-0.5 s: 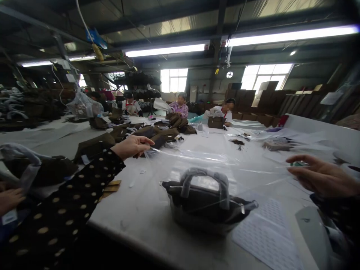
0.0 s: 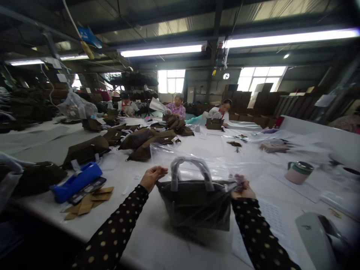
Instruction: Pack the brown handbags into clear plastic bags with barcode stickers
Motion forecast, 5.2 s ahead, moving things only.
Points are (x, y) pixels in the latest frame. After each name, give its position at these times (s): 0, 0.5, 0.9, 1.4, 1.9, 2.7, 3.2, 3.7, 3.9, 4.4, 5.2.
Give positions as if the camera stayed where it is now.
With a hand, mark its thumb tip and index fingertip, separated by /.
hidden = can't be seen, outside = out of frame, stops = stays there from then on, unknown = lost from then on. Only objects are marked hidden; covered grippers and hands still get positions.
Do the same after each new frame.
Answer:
brown handbag: (197, 204) (199, 180) (195, 215) (198, 200) (198, 200) (198, 200) (198, 200) (198, 200) (193, 214) (192, 214) (192, 211)
clear plastic bag: (197, 194) (199, 185) (195, 237) (200, 215) (200, 215) (200, 215) (200, 215) (200, 215) (195, 229) (190, 231) (191, 227)
small barcode sticker: hidden hidden hidden hidden hidden outside (326, 269) (222, 199) (184, 182) hidden hidden
left hand: (162, 168)/(165, 170) (158, 178)/(157, 179) (144, 238)/(153, 240) (254, 225)/(257, 227) (272, 230)/(264, 226) (268, 228)/(265, 226) (272, 225)/(270, 217) (187, 213)/(190, 208) (180, 208)/(179, 194) (184, 206)/(182, 195) (179, 195)/(176, 186)

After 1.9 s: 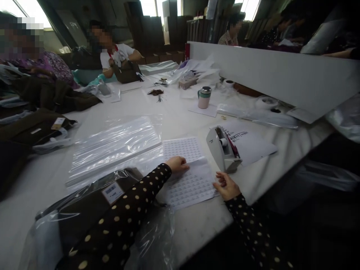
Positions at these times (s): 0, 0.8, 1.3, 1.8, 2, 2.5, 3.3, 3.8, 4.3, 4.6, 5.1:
brown handbag: (90, 214) (90, 214) (90, 214) (90, 214) (93, 244) (101, 235) (101, 230) (105, 229) (110, 231) (108, 231) (107, 239)
clear plastic bag: (101, 225) (101, 225) (101, 225) (101, 225) (102, 262) (105, 259) (106, 251) (110, 249) (115, 250) (113, 253) (111, 260)
small barcode sticker: hidden (213, 185) (217, 179) (103, 211) outside hidden hidden hidden hidden hidden hidden
left hand: (189, 168)/(185, 168) (187, 168)/(186, 166) (185, 169)/(184, 160) outside outside/(27, 261) outside/(42, 250) (29, 262)/(24, 244) (62, 255)/(49, 242) (66, 257)/(56, 253) (51, 263)/(46, 255) (40, 246)/(55, 239)
right hand: (214, 182)/(216, 173) (214, 184)/(213, 184) (218, 181)/(219, 180) (100, 212)/(115, 186) outside/(32, 214) (28, 224)/(56, 198) (27, 220)/(48, 199) (33, 229)/(47, 209) (46, 230)/(55, 211) (34, 232)/(54, 208) (39, 216)/(64, 194)

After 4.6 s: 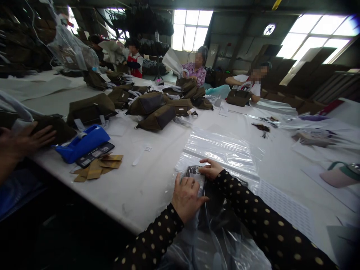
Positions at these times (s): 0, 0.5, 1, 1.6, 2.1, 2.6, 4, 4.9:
brown handbag: (215, 205) (210, 209) (215, 208) (213, 205) (213, 208) (203, 230) (218, 205) (228, 214)
clear plastic bag: (213, 224) (208, 226) (214, 228) (213, 227) (212, 235) (211, 221) (220, 189) (235, 195)
left hand: (208, 196)/(199, 186) (210, 182)/(199, 180) (212, 210)/(202, 186) (194, 210)/(185, 187) outside (243, 120)/(233, 121) (204, 167)/(202, 169) (175, 130)/(179, 136)
right hand: (198, 169)/(201, 162) (206, 164)/(210, 159) (197, 176)/(200, 169) (204, 173)/(212, 168) unknown

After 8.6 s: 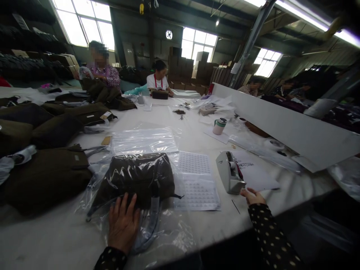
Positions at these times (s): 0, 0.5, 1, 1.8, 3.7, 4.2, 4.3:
brown handbag: (135, 181) (135, 181) (135, 181) (135, 181) (130, 211) (117, 213) (117, 213)
clear plastic bag: (136, 201) (136, 201) (134, 207) (146, 209) (129, 222) (115, 225) (115, 225)
piece of clear tape: (242, 191) (195, 188) (120, 203) hidden hidden hidden hidden
left hand: (136, 211)/(135, 196) (137, 213)/(138, 198) (137, 216)/(136, 201) outside/(155, 255) (127, 239)/(121, 220) (76, 265)/(67, 254) (66, 269)/(57, 260)
right hand: (244, 188)/(249, 189) (198, 190)/(197, 178) (122, 211)/(121, 198) (185, 212)/(178, 217) (121, 201)/(128, 182) (130, 209)/(129, 200) (129, 226)/(126, 217)

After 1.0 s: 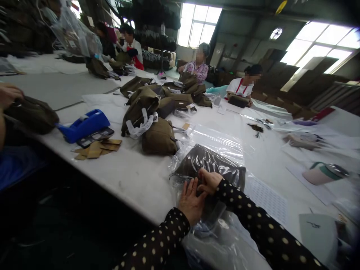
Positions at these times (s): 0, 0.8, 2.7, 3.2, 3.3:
brown handbag: (211, 171) (211, 171) (204, 194) (206, 191) (206, 191)
clear plastic bag: (209, 194) (211, 201) (202, 202) (202, 198) (202, 198)
left hand: (204, 201)/(209, 189) outside/(211, 246) (193, 211)/(192, 194) (167, 201)/(164, 189) (162, 198)/(158, 188)
right hand: (199, 189)/(200, 179) (253, 240)/(245, 237) (199, 180)/(206, 170) (217, 196)/(216, 188) (215, 210)/(212, 200)

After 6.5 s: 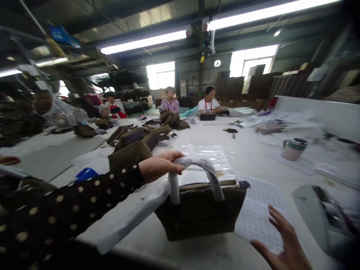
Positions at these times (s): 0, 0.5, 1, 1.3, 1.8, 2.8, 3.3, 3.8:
brown handbag: (200, 210) outside outside outside outside (197, 212) stops
right hand: (254, 240)/(270, 213) (297, 269)/(274, 246) (247, 247)/(242, 247) (239, 240)/(236, 243) (235, 243)/(238, 234) (210, 211)/(205, 197) (200, 205)/(198, 190) (218, 175)/(215, 170)

